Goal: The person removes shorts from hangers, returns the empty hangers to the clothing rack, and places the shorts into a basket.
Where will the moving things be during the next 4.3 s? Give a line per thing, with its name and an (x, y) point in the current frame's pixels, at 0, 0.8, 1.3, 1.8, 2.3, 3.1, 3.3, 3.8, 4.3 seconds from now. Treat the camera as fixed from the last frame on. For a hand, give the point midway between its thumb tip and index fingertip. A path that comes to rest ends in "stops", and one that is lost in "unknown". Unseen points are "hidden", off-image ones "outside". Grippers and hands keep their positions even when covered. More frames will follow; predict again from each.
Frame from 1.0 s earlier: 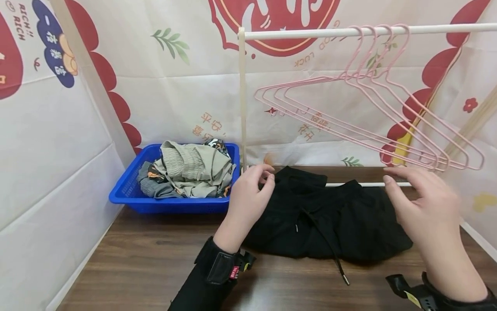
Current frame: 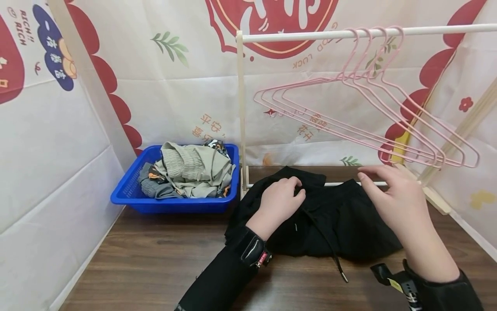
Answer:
black drawstring shorts: (319, 215) (319, 215) (319, 214) (318, 214) (316, 214) (319, 216) (318, 216) (319, 213) (314, 205)
left hand: (311, 188) (317, 199) (315, 205) (309, 207) (308, 212) (306, 202) (304, 194) (301, 180) (295, 173)
right hand: (367, 173) (357, 174) (350, 176) (350, 176) (350, 177) (354, 177) (354, 177) (359, 174) (370, 168)

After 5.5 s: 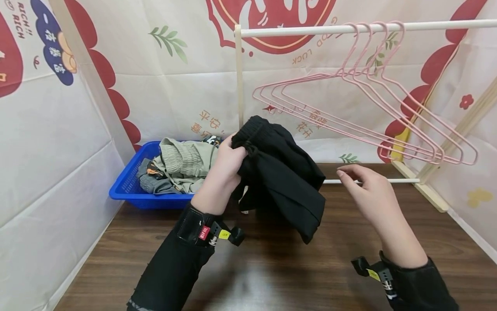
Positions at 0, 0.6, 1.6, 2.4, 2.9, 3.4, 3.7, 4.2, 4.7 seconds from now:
black drawstring shorts: (277, 173) (249, 154) (197, 141) (174, 144) (166, 144) (182, 153) (190, 159) (194, 166) (196, 168)
left hand: (260, 142) (225, 123) (167, 107) (138, 107) (139, 106) (175, 118) (193, 128) (208, 151) (210, 162)
right hand: (347, 171) (318, 181) (314, 183) (313, 182) (312, 183) (311, 183) (309, 183) stops

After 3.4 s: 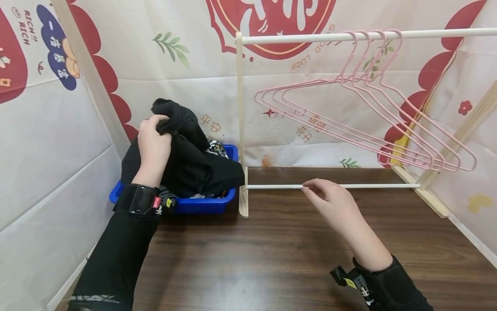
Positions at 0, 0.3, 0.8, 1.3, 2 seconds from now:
black drawstring shorts: (182, 157) (190, 163) (195, 170) stops
left hand: (176, 123) (194, 132) (208, 155) (210, 166) (208, 167)

